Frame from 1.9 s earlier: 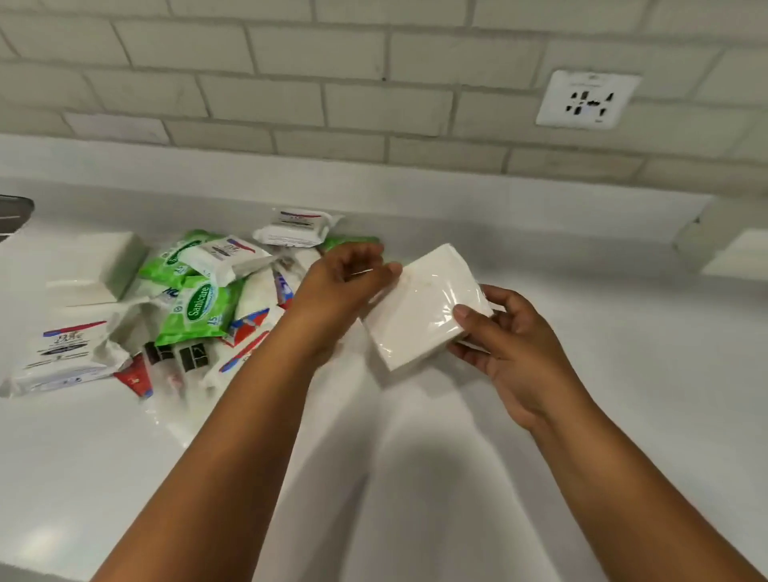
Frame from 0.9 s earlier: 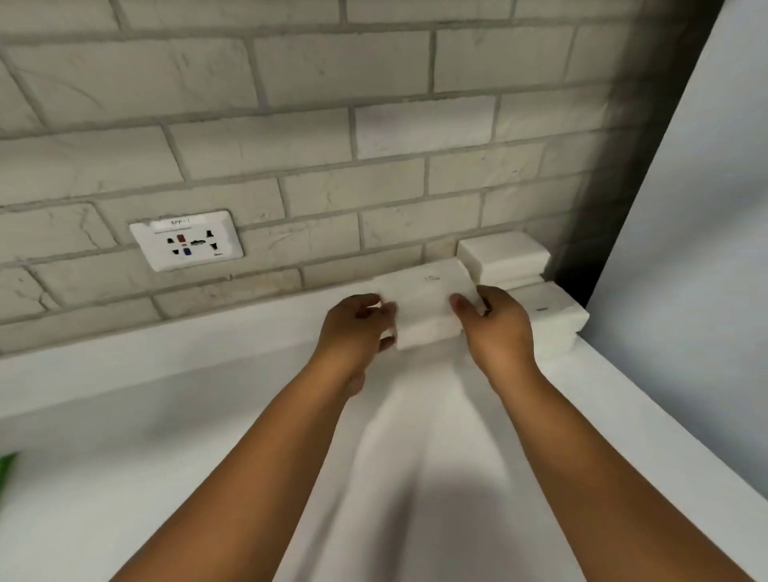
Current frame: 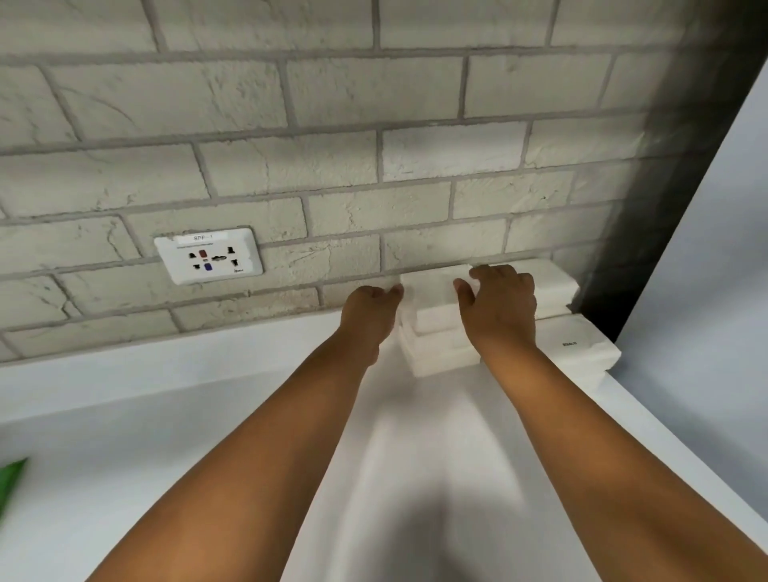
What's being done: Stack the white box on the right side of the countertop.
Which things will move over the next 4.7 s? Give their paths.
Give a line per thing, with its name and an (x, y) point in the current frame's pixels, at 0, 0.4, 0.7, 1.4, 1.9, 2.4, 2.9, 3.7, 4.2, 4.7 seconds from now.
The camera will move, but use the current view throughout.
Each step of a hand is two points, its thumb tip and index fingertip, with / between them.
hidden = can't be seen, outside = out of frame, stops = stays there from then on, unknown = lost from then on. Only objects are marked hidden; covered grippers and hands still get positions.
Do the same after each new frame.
white plastic-wrapped box: outside outside outside outside outside outside outside (5, 502) (354, 450) (586, 372)
left hand: (400, 282)/(398, 299) (251, 287)/(249, 298) (1, 346)/(17, 354) outside outside outside outside outside (287, 424)/(305, 424) (528, 367)/(535, 365)
right hand: (461, 278)/(474, 273) (306, 297)/(323, 284) (79, 368)/(121, 343) outside outside outside outside (74, 480)/(111, 434) (415, 449)/(435, 421) (649, 367)/(645, 347)

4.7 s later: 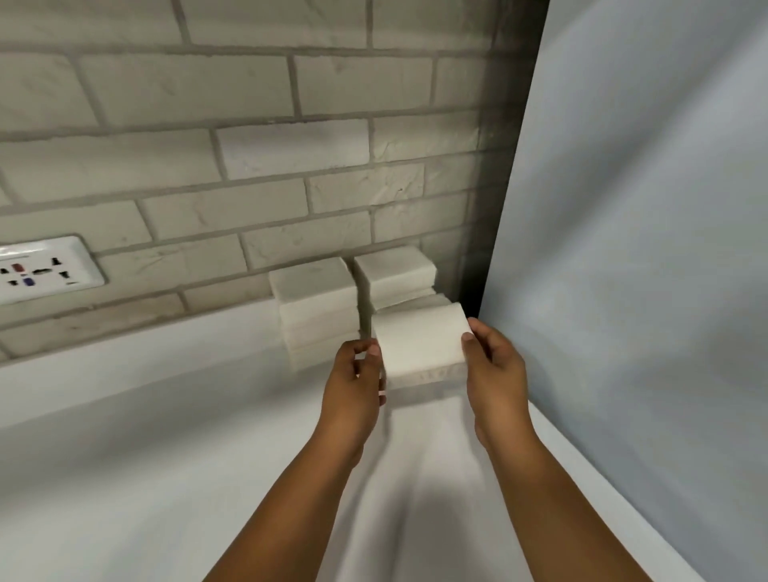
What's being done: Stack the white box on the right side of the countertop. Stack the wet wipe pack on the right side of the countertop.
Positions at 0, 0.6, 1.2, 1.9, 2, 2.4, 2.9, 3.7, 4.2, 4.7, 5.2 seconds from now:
white plastic-wrapped box: (420, 342) (426, 292) (426, 296) stops
left hand: (372, 344)/(381, 342) (385, 296)/(393, 305) (381, 324)/(369, 316) (379, 302)/(379, 301) (379, 302)/(380, 301) (375, 301)/(377, 301) (343, 364)/(351, 349) outside outside outside outside
right hand: (470, 331)/(470, 315) (455, 280)/(452, 272) (470, 271)/(436, 275) (460, 278)/(432, 284) (457, 278)/(431, 285) (460, 273)/(431, 280) (490, 269)/(463, 260) outside outside outside outside

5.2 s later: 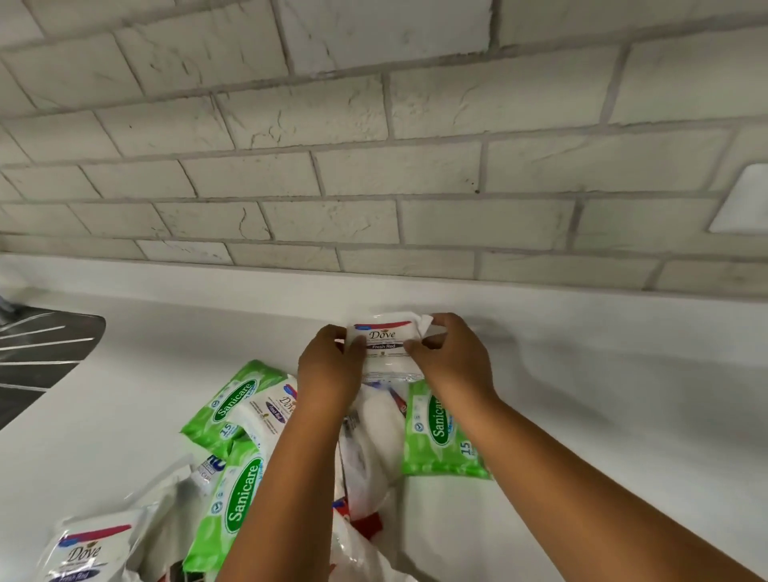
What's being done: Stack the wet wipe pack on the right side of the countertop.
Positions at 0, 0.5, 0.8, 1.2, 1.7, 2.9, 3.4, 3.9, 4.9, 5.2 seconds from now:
white Dove wipe pack: (386, 343) (667, 435) outside outside outside outside stops
white Dove wipe pack: (271, 414) (271, 414) (271, 414) (271, 414) (271, 414) (271, 414) (298, 413) (332, 400) outside outside
left hand: (360, 332)/(350, 334) (635, 454)/(602, 406) outside outside outside (374, 419)/(359, 404) (259, 384)/(256, 399) (277, 389)/(280, 399) outside outside
right hand: (408, 338)/(425, 320) (718, 473)/(736, 435) outside outside outside (445, 492)/(447, 448) (292, 432)/(296, 448) (344, 413)/(341, 422) outside outside

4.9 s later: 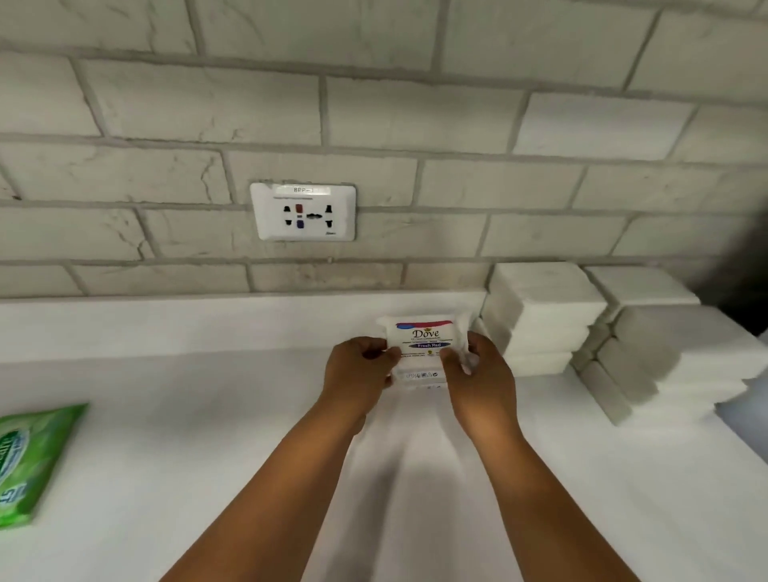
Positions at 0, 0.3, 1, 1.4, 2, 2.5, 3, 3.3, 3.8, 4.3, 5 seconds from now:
white Dove wipe pack: outside outside outside outside outside outside (236, 479) (364, 389) (439, 313) (439, 321) (438, 321)
left hand: (396, 351)/(391, 346) (408, 339)/(401, 340) (306, 354)/(300, 355) outside outside outside (154, 487)/(163, 475) (316, 395)/(315, 386) (412, 321)/(413, 323) (398, 305)/(395, 327) (403, 322)/(422, 325)
right hand: (448, 348)/(449, 339) (452, 336)/(463, 315) (349, 376)/(365, 355) outside/(47, 531) outside outside (241, 488)/(264, 478) (367, 412)/(381, 392) (457, 314)/(475, 300) (467, 325)/(479, 316) (463, 347)/(466, 331)

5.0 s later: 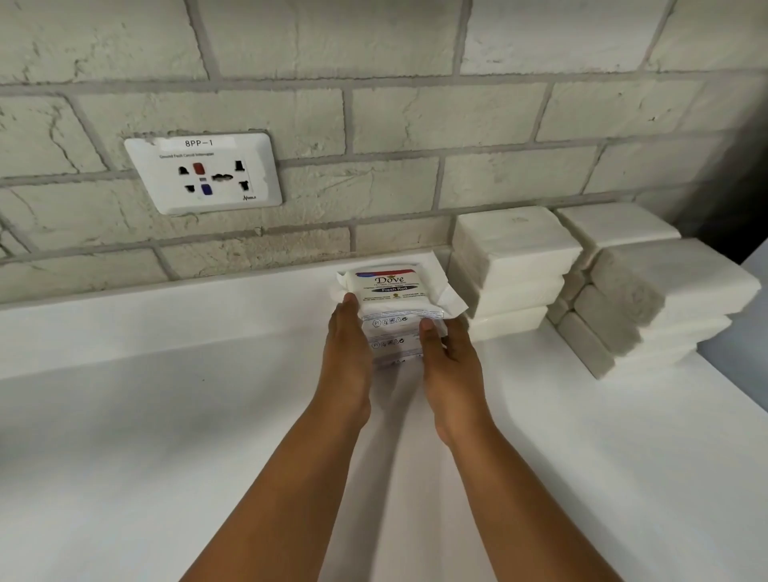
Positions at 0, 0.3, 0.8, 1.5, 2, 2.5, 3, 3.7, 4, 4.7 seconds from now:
white Dove wipe pack: hidden hidden hidden hidden hidden hidden outside (240, 388) (377, 280) (384, 268)
left hand: (352, 298)/(376, 298) (347, 300)/(373, 303) (185, 373)/(208, 369) outside unknown
right hand: (423, 318)/(427, 299) (420, 320)/(422, 303) (292, 423)/(334, 373) outside unknown

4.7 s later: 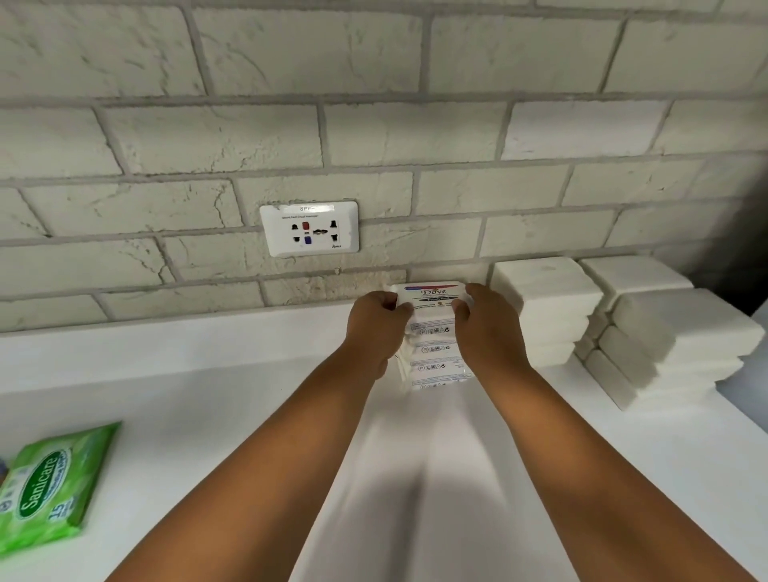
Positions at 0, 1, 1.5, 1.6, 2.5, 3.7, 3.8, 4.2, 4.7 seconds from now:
green Sanicare wipe pack: (48, 484) (48, 484) (44, 483) (50, 483) (197, 444) (314, 375) (302, 381) (239, 413) hidden
left hand: (410, 305)/(414, 304) outside (28, 479)/(34, 456) (38, 467)/(47, 450) (177, 469)/(183, 452) (295, 394)/(277, 376) (271, 404)/(258, 387) outside outside
right hand: (461, 297)/(466, 290) (6, 478)/(61, 435) (57, 494)/(78, 460) (51, 512)/(86, 482) (238, 454)/(261, 435) (330, 413)/(339, 397) (291, 420)/(305, 406) (20, 480)/(49, 443) outside

